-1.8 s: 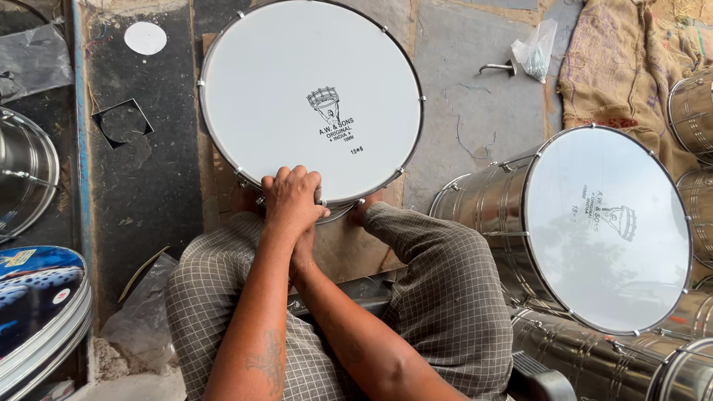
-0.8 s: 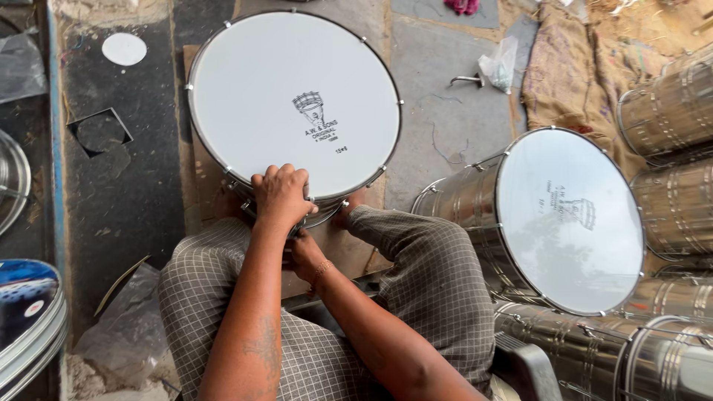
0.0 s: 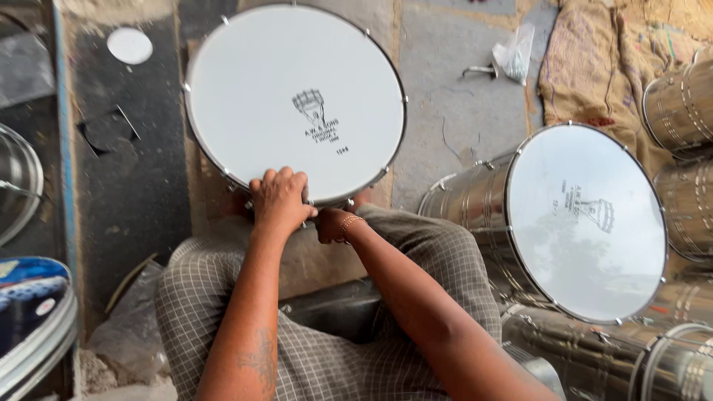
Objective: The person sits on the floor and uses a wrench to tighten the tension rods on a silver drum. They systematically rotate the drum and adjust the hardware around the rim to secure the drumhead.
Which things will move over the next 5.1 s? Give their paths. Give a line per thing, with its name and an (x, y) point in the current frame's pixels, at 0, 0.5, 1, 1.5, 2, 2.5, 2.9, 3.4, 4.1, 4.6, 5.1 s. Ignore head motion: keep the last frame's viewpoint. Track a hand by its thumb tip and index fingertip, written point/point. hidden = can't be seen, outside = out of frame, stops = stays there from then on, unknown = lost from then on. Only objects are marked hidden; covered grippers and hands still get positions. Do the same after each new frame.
small metal wrench: (300, 237) (301, 237) hidden hidden hidden (298, 236) hidden hidden (311, 234) (310, 226) (310, 220)
right hand: (317, 235)/(321, 226) (293, 246)/(291, 244) (277, 219)/(279, 205) (292, 207)/(282, 202) (328, 231)/(325, 223) (290, 234)/(286, 230) (284, 213)/(280, 205) (315, 243)/(316, 232) (307, 240)/(304, 243) (273, 211)/(274, 204) (315, 242)/(316, 233)

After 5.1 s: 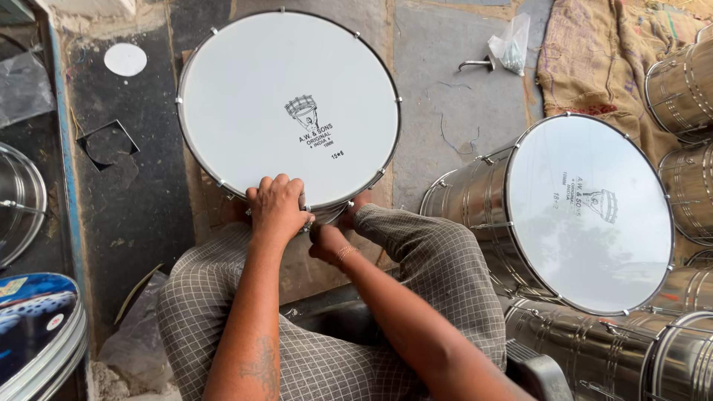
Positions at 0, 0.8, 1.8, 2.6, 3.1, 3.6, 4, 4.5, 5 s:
silver drum with white drumhead: (290, 120) (306, 132) (267, 142) (257, 113) (268, 135) (324, 116) (368, 134) (351, 130) (335, 155)
small metal wrench: (309, 228) hidden (366, 119) (381, 110) (388, 106) (433, 19) (374, 47) (292, 87) (226, 177)
left hand: (313, 221)/(299, 205) (347, 213)/(321, 164) (287, 154)/(261, 152) (218, 89)/(196, 90) (126, 100)/(105, 111) (140, 126)/(138, 147) (252, 200)/(249, 214) (248, 197)/(227, 209) (232, 221)/(257, 213)
right hand: (314, 250)/(315, 241) (337, 290)/(327, 272) (352, 130)/(348, 121) (353, 160)/(357, 169) (368, 105)/(375, 112) (401, 42)/(411, 43) (369, 57)/(382, 52) (293, 102)/(301, 88) (243, 190)/(241, 179)

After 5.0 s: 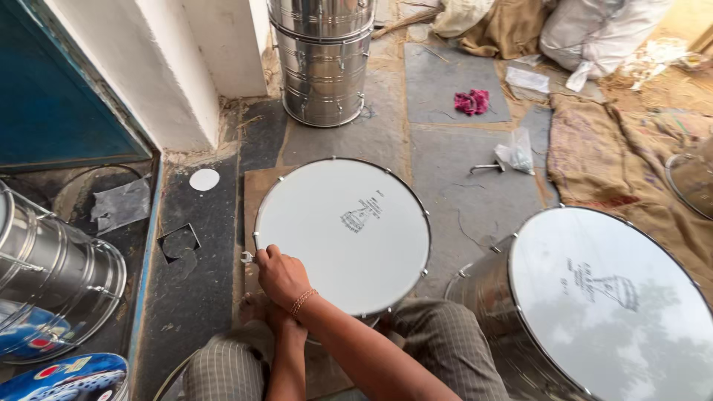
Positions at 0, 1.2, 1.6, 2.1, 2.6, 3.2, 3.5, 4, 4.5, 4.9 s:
silver drum with white drumhead: (341, 243) (320, 242) (317, 238) (319, 231) (316, 233) (318, 234) (322, 236) stops
small metal wrench: (251, 258) (344, 349) (304, 341) (316, 331) (320, 343) (328, 336) (332, 332) hidden hidden hidden
left hand: (255, 299)/(277, 294) (280, 276)/(253, 259) (325, 312)/(311, 297) (327, 312)/(313, 299) (327, 312)/(313, 299) (328, 316)/(314, 300) (330, 311)/(316, 292) (329, 311)/(317, 298) stops
right hand: (262, 268)/(262, 261) (339, 349)/(337, 345) (298, 342)/(294, 343) (311, 329)/(308, 321) (314, 347)/(310, 349) (345, 332)/(344, 322) (328, 343)/(327, 344) (299, 330)/(294, 320) (305, 329)/(300, 322) (324, 321)/(318, 320)

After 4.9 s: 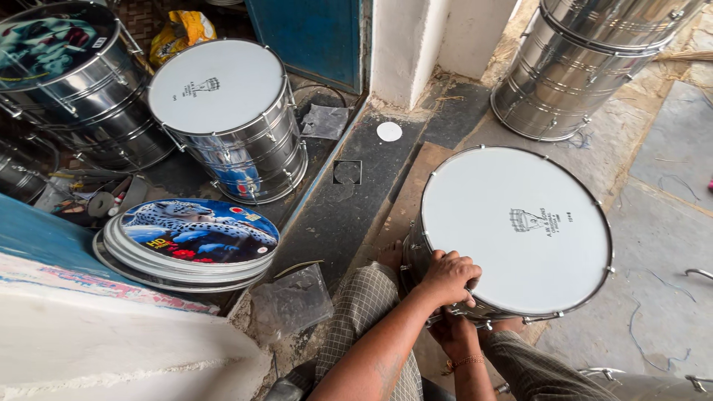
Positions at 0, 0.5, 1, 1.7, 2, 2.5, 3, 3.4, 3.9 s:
small metal wrench: hidden (433, 320) (439, 321) (448, 324) hidden hidden hidden hidden hidden
right hand: (448, 307)/(442, 303) (422, 322)/(421, 317) (431, 311)/(431, 305) (444, 331)/(441, 328) (427, 322)/(424, 315) (427, 304)/(428, 299) (428, 307)/(430, 302) (451, 321)/(443, 321) (432, 335)/(427, 332)

